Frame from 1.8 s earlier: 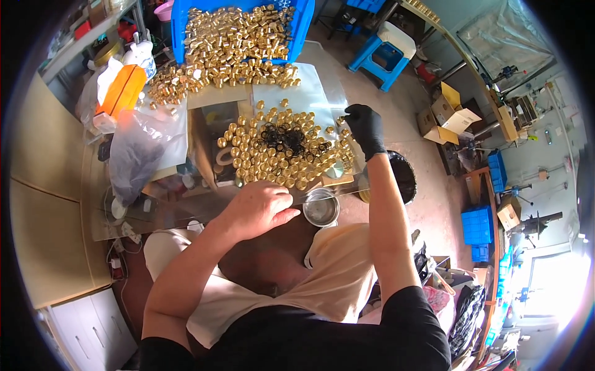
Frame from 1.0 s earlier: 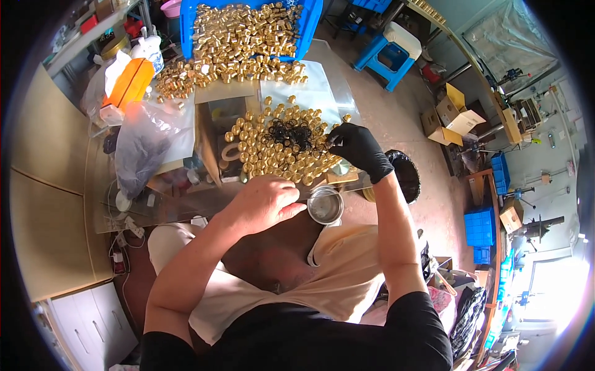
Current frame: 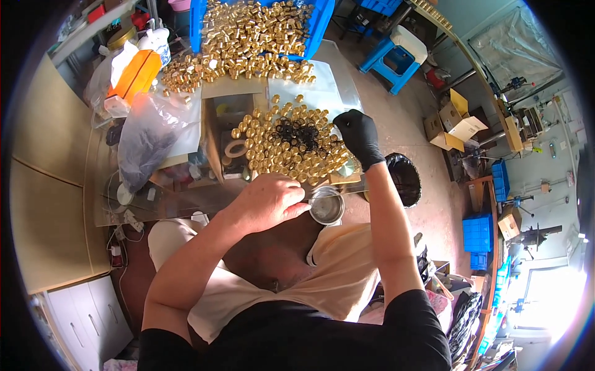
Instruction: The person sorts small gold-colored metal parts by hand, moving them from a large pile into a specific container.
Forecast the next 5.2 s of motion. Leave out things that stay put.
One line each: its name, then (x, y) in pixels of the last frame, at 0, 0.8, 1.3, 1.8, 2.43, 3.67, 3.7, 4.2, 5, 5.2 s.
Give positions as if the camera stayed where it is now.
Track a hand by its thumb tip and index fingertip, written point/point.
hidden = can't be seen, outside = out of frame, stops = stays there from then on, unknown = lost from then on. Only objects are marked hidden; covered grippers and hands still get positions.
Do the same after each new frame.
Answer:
right hand: (337, 123)/(337, 123) (338, 123)/(340, 121) (336, 133)/(338, 132) (339, 126)/(341, 125) (334, 123)/(340, 123) (337, 129)/(341, 124) (337, 130)/(341, 125) (335, 137)/(336, 135) stops

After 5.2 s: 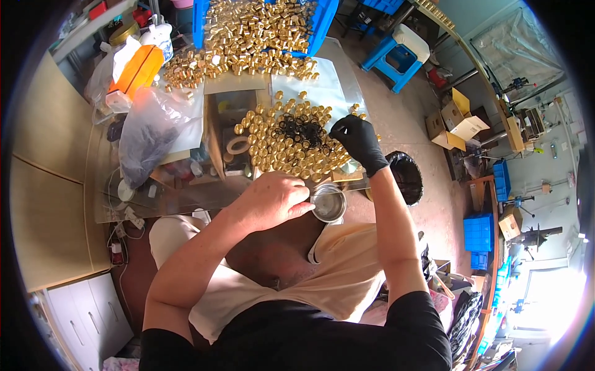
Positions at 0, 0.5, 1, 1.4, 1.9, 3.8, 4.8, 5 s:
right hand: (334, 133)/(336, 132) (339, 122)/(340, 121) (338, 126)/(343, 119) (346, 138)/(346, 135) (347, 133)/(349, 129) (341, 131)/(344, 126) (359, 150)/(360, 148) (346, 145)/(347, 143)

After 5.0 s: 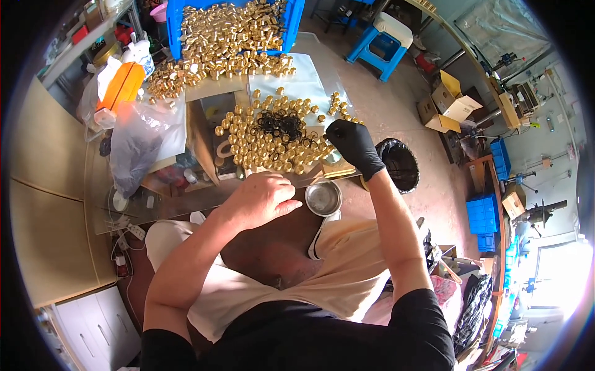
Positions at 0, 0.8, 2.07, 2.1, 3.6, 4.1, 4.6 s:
left hand: (298, 205)/(281, 201) (299, 206)/(283, 201) (302, 205)/(282, 201) (302, 205)/(282, 201) (299, 206)/(281, 203) (290, 194)/(273, 192) (283, 179)/(270, 117)
right hand: (330, 135)/(331, 134) (329, 130)/(334, 129) (333, 132)/(338, 127) (333, 132)/(339, 128) (327, 104)/(330, 98) (348, 104)/(350, 99) (306, 180)/(311, 121)

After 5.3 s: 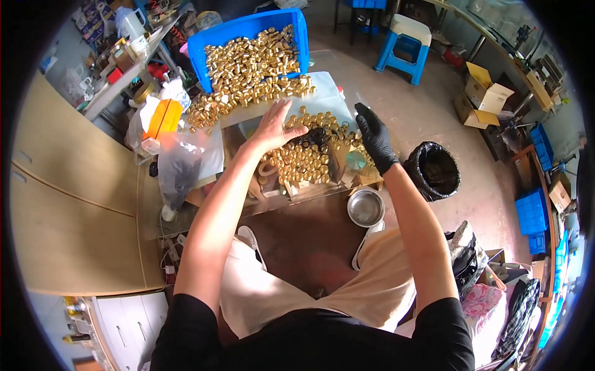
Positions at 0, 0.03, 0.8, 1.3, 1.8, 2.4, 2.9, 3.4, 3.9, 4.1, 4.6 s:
pile of gold metal caps: (307, 150) (308, 150) (320, 155) (316, 155) (317, 149) stops
left hand: (310, 135)/(291, 99) (310, 131)/(292, 97) (337, 158)/(332, 113) (330, 168)/(302, 119) (309, 169)/(291, 144) (303, 173)/(290, 152) (306, 174)/(294, 155) (308, 174)/(295, 158) (304, 174)/(292, 159) stops
right hand: (357, 120)/(358, 108) (357, 118)/(356, 108) (360, 122)/(355, 114) (321, 142)/(320, 134) (357, 122)/(354, 117) (345, 128)/(346, 124) (368, 131)/(366, 129) (356, 117)/(358, 116) (360, 117)/(364, 117) (363, 126)/(366, 125) (361, 127)/(363, 126)

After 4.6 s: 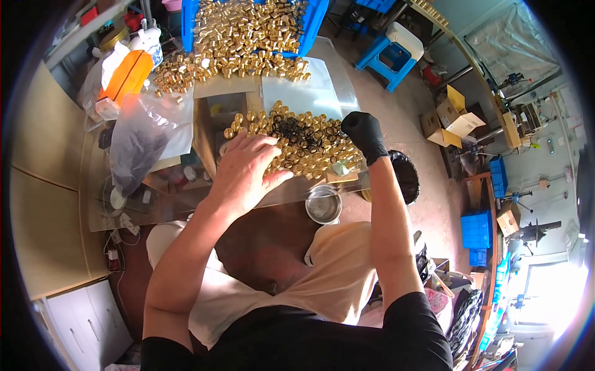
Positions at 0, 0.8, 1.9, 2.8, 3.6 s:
left hand: (283, 171)/(277, 153) (286, 173)/(276, 159) (282, 176)/(269, 172) (288, 179)/(276, 175) (285, 175)/(277, 173)
right hand: (343, 126)/(345, 125) (347, 120)/(349, 119) (347, 130)/(356, 135) (356, 133)/(357, 131) (348, 141)/(353, 142)

